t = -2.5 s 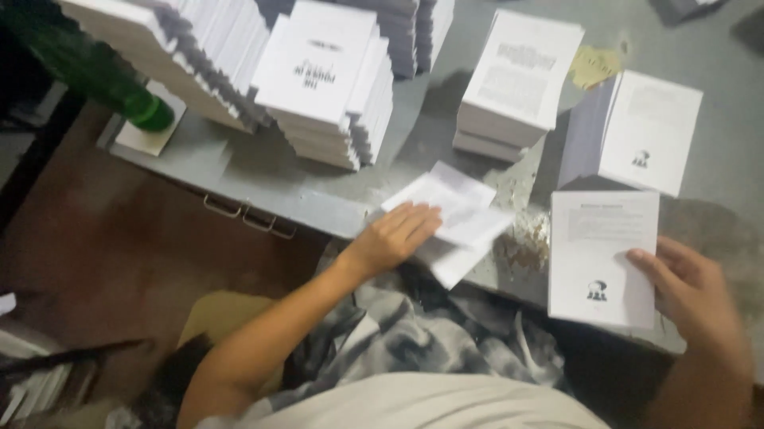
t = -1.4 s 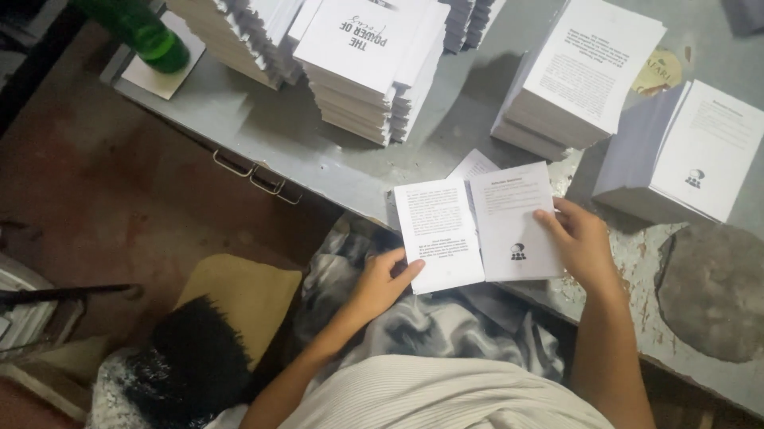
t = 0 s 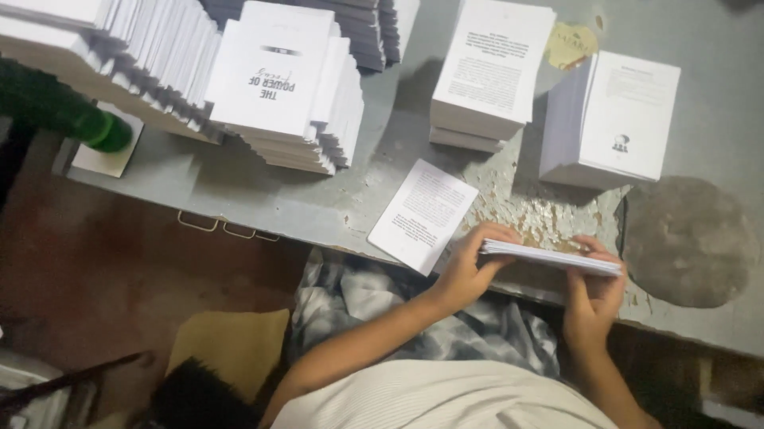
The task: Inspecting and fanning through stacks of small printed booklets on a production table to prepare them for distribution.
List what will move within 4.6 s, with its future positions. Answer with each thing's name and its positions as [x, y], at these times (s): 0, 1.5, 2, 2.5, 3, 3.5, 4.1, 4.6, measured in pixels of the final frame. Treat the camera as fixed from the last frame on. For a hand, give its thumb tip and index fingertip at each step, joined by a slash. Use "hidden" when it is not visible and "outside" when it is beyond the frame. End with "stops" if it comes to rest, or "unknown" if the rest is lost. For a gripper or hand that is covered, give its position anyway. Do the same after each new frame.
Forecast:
booklet with title page and text pages: [550, 257] [340, 117] [346, 308] [311, 200] [266, 54] [270, 69] [268, 71] [274, 68]
left hand: [513, 257]/[511, 244] [234, 253]/[268, 232] [310, 281]/[335, 261] [243, 212]/[248, 202] [188, 107]/[176, 87] [219, 123]/[199, 111] [214, 125]/[195, 110] [271, 206]/[279, 201]
right hand: [570, 268]/[589, 261] [377, 135]/[373, 105] [331, 281]/[319, 280] [368, 223]/[367, 192] [313, 57]/[327, 40] [304, 66]/[327, 56] [312, 60]/[342, 62] [432, 187]/[433, 167]

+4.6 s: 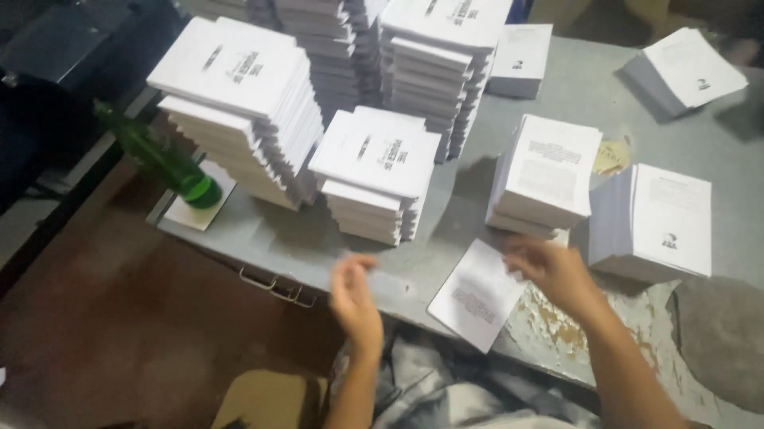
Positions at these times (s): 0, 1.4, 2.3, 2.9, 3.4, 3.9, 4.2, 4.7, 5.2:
booklet with title page and text pages: [477, 294] [531, 276] [526, 275] [526, 275] [522, 294] [495, 319] [485, 324] [504, 316] [535, 325]
page section with people icon: hidden [665, 221] [684, 208] [665, 250] [664, 353] [570, 339] stops
left hand: [361, 267]/[369, 263] [543, 336]/[545, 302] [684, 198]/[674, 211] [644, 246]/[654, 247] [532, 300]/[547, 296] [488, 341]/[483, 307] [450, 348]/[451, 354] [497, 350]/[492, 346] [541, 362]/[527, 351]
right hand: [505, 262]/[503, 245] [684, 230]/[696, 168] [725, 228]/[710, 213] [727, 265]/[685, 236] [704, 351]/[701, 345] [600, 350]/[593, 337] [605, 342]/[589, 335] [609, 347]/[596, 329] [590, 364]/[587, 329]

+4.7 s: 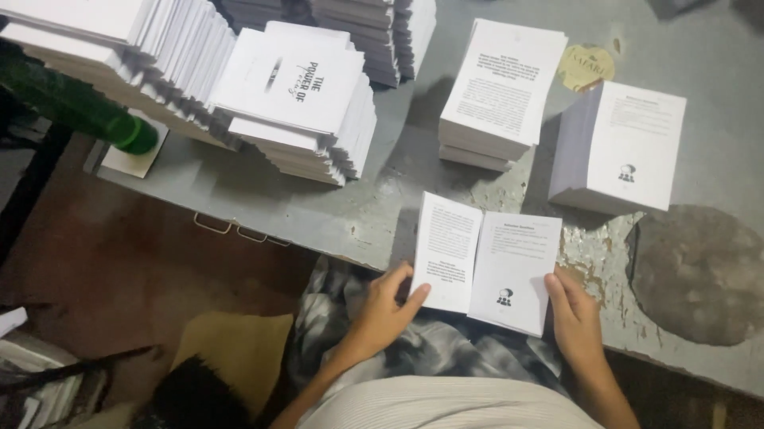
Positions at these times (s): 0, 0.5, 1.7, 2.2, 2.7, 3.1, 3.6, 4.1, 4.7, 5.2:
booklet with title page and text pages: [446, 253] [475, 261] [454, 251] [475, 272] [457, 255] [451, 259] [457, 253] [361, 261] [289, 64] [275, 77]
page section with people icon: [514, 272] [508, 273] [495, 259] hidden hidden hidden hidden hidden hidden hidden
left hand: [426, 289]/[424, 285] [466, 300]/[455, 290] [452, 296]/[443, 287] [434, 263]/[407, 207] [428, 264]/[419, 246] [423, 261]/[409, 247] [414, 253]/[410, 244] [310, 265]/[319, 242] [224, 166]/[216, 145] [246, 168]/[232, 148]
right hand: [549, 282]/[542, 264] [523, 300]/[530, 265] [497, 325]/[506, 264] [505, 299]/[510, 279] [472, 263]/[505, 222] [464, 270]/[473, 259] [471, 264]/[474, 253] [391, 283]/[378, 260] [295, 94]/[313, 94] [282, 105]/[309, 99]

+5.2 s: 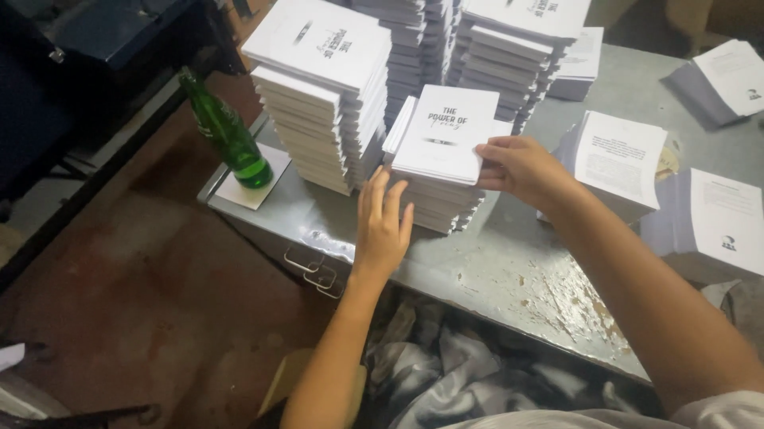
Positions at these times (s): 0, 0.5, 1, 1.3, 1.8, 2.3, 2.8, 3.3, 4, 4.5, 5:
stack of printed text pages: [609, 164] [609, 164] [609, 164] [609, 164] [610, 172] [615, 201] [571, 235] [619, 191] [633, 184] [661, 172] [661, 172]
left hand: [410, 203]/[405, 184] [414, 205]/[409, 185] [435, 245]/[425, 218] [573, 302]/[582, 296] [586, 276]/[569, 250] [530, 295]/[509, 270] [536, 309]/[508, 286] [575, 207]/[559, 194] [563, 185]/[571, 186] [705, 149]/[712, 146] [675, 154]/[693, 157]
right hand: [474, 152]/[478, 151] [475, 148]/[489, 139] [678, 120]/[687, 104] [698, 104]/[654, 121] [662, 158]/[622, 152] [683, 230]/[650, 216] [611, 312]/[643, 272] [611, 273]/[647, 242] [640, 275]/[648, 250] [727, 154]/outside [681, 171]/[696, 135]

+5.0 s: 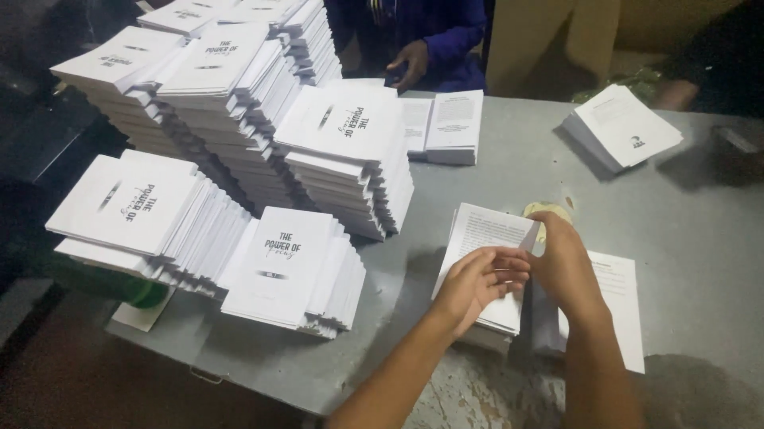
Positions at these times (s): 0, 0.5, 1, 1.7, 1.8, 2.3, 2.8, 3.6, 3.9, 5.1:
booklet with title page and text pages: [492, 256] [490, 275] [492, 286] [493, 287] [493, 287] [475, 292] [433, 397] [423, 381] stops
left hand: [494, 253]/[515, 252] [474, 272]/[502, 266] [478, 280]/[494, 258] [478, 288]/[497, 275] [480, 290]/[487, 294] [465, 292]/[482, 288] outside [479, 371]/[506, 397] [645, 362]/[666, 384] [588, 316]/[595, 297]
right hand: [521, 257]/[530, 218] [531, 293]/[531, 286] [532, 308]/[532, 291] [517, 303]/[501, 256] [516, 308]/[501, 252] [550, 283]/[522, 231] [464, 411]/[460, 404] [624, 343]/[631, 316] [619, 282]/[622, 235] [630, 306]/[633, 306]

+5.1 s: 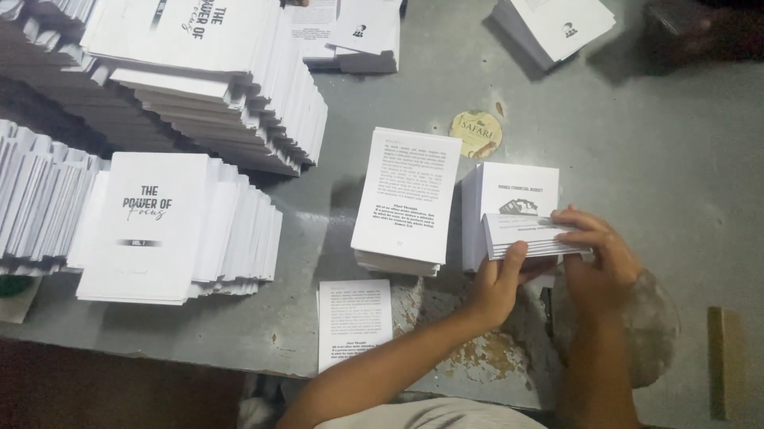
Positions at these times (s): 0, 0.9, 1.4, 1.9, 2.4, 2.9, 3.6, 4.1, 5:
booklet with title page and text pages: [355, 322] [355, 322] [355, 322] [355, 322] [357, 368] [403, 376] [390, 379] [395, 370] [361, 386]
page section with people icon: [535, 235] [537, 235] [538, 239] [486, 304] [438, 364] hidden hidden hidden hidden
left hand: [520, 246]/[527, 221] [517, 245]/[550, 247] [516, 247]/[544, 235] [354, 383]/outside [343, 413]/[346, 422] outside/[370, 415] [361, 392]/[346, 379] [349, 382]/[343, 376] [312, 397]/[306, 381]
right hand: [561, 229]/[564, 230] [561, 231]/[573, 217] [564, 247]/[568, 214] unknown

